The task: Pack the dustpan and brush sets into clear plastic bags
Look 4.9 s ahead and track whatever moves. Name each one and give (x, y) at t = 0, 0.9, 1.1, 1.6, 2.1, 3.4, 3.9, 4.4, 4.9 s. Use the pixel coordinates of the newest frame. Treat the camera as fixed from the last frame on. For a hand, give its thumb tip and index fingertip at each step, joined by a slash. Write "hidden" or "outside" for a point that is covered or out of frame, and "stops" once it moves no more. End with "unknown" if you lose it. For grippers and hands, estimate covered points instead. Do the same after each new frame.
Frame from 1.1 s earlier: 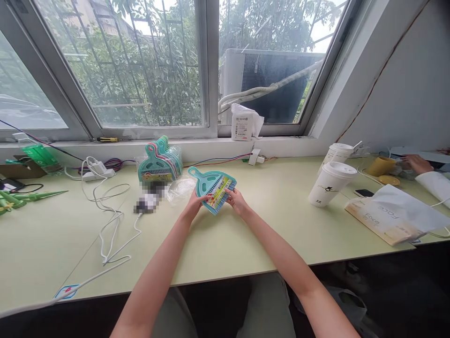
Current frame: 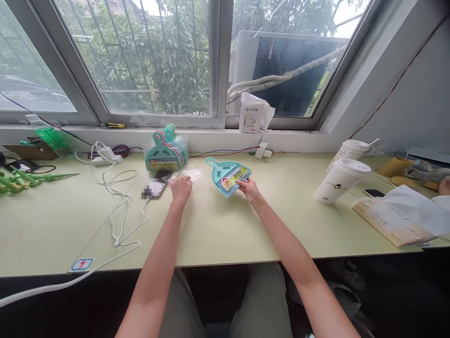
teal dustpan: (228, 176) (226, 187) (219, 189) (220, 180) (222, 176) (226, 168) (214, 178) (222, 171) (211, 179)
teal hand brush with blue bristles: (229, 176) (228, 186) (221, 188) (220, 180) (222, 176) (226, 169) (216, 177) (223, 171) (218, 178)
colorful paper label: (233, 178) (233, 186) (226, 188) (223, 183) (225, 179) (230, 174) (220, 183) (229, 176) (224, 177)
clear plastic bag: (186, 176) (188, 178) (190, 174) (206, 160) (201, 156) hidden (207, 165) (216, 161) (206, 167)
left hand: (190, 180)/(192, 178) (186, 185)/(191, 182) (190, 181)/(194, 179) (206, 177)/(206, 172) (196, 171)/(196, 165) unknown
right hand: (236, 181)/(239, 177) (238, 187)/(237, 183) (231, 189)/(230, 183) (225, 185)/(228, 183) (230, 182)/(232, 178) (232, 178)/(236, 175) (221, 187)/(223, 183) (228, 182)/(231, 179) (222, 188)/(224, 182)

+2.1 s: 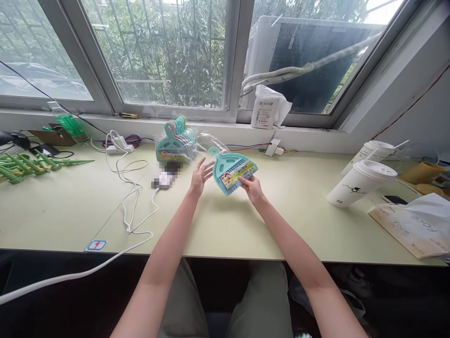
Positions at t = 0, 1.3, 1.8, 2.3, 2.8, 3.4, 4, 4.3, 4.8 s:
teal dustpan: (231, 170) (236, 162) (224, 172) (232, 165) (221, 172) (222, 174) (232, 166) stops
clear plastic bag: (212, 148) hidden (218, 158) (227, 154) (217, 160) (218, 161) (228, 157) (233, 161) (235, 162)
right hand: (240, 176)/(242, 173) (243, 173)/(246, 170) (231, 182)/(232, 177) (238, 176)/(240, 173) (231, 182)/(233, 177) (231, 182)/(233, 177) (236, 177)/(238, 174) (241, 174)/(242, 171) (241, 173)/(241, 172)

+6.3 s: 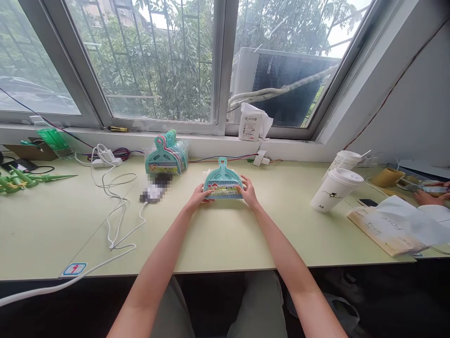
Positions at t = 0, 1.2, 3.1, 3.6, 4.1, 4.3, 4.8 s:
teal dustpan: (224, 181) (183, 167) (162, 164) stops
teal hand brush with blue bristles: (224, 182) (183, 168) (163, 166) stops
colorful paper label: (224, 190) (183, 175) (163, 173) stops
clear plastic bag: (224, 181) (183, 167) (162, 164) stops
left hand: (214, 190)/(211, 185) (177, 192)/(172, 184) (141, 157)/(152, 158) (141, 154)/(155, 157) (141, 154)/(157, 155) (144, 154)/(160, 157) (145, 152)/(160, 154)
right hand: (236, 184)/(241, 175) (192, 179)/(194, 173) (176, 173)/(183, 160) stops

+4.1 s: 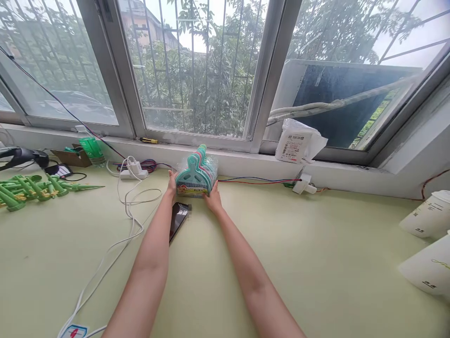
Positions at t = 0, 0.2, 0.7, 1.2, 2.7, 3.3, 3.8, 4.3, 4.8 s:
black smartphone: (179, 220) (179, 220) (179, 220) (179, 220) (187, 204) stops
left hand: (169, 168)/(185, 169) (172, 169)/(187, 171) (173, 166)/(188, 169) (165, 168)/(176, 171) (192, 211)/(173, 197) (192, 212)/(174, 199) (190, 213)/(173, 199) stops
right hand: (202, 193)/(217, 179) (202, 191)/(215, 179) (202, 191)/(215, 179) (202, 192)/(215, 179) (209, 188)/(210, 187) (206, 187)/(207, 187) (208, 182)/(211, 188) (210, 184)/(212, 187) (209, 185)/(211, 193)

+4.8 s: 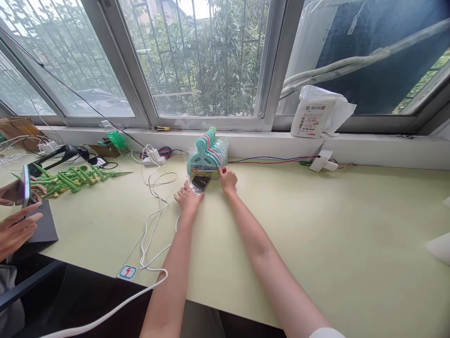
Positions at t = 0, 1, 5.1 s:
left hand: (202, 192)/(186, 182) (229, 201)/(239, 196) (224, 197)/(231, 199)
right hand: (219, 166)/(221, 174) (268, 195)/(269, 200) unknown

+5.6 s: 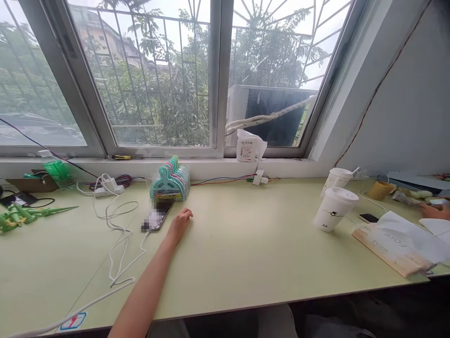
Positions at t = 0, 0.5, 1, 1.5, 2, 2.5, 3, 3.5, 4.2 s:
teal dustpan: (166, 188) (166, 188) (166, 188) (162, 192) (209, 193) (231, 212) (226, 201) (238, 211) (244, 204)
teal hand brush with blue bristles: (166, 191) (166, 191) (166, 191) (163, 194) (210, 195) (231, 214) (226, 202) (238, 211) (245, 205)
colorful paper label: (167, 196) (167, 196) (167, 196) (162, 199) (208, 202) (234, 223) (233, 207) (247, 213) (252, 208)
clear plastic bag: (166, 189) (166, 189) (166, 189) (163, 193) (211, 193) (231, 212) (224, 202) (236, 210) (204, 207)
left hand: (187, 217)/(194, 217) (180, 214)/(191, 209) (174, 214)/(183, 208) (177, 207)/(182, 205) (182, 211)/(190, 208) (223, 206)/(225, 206) unknown

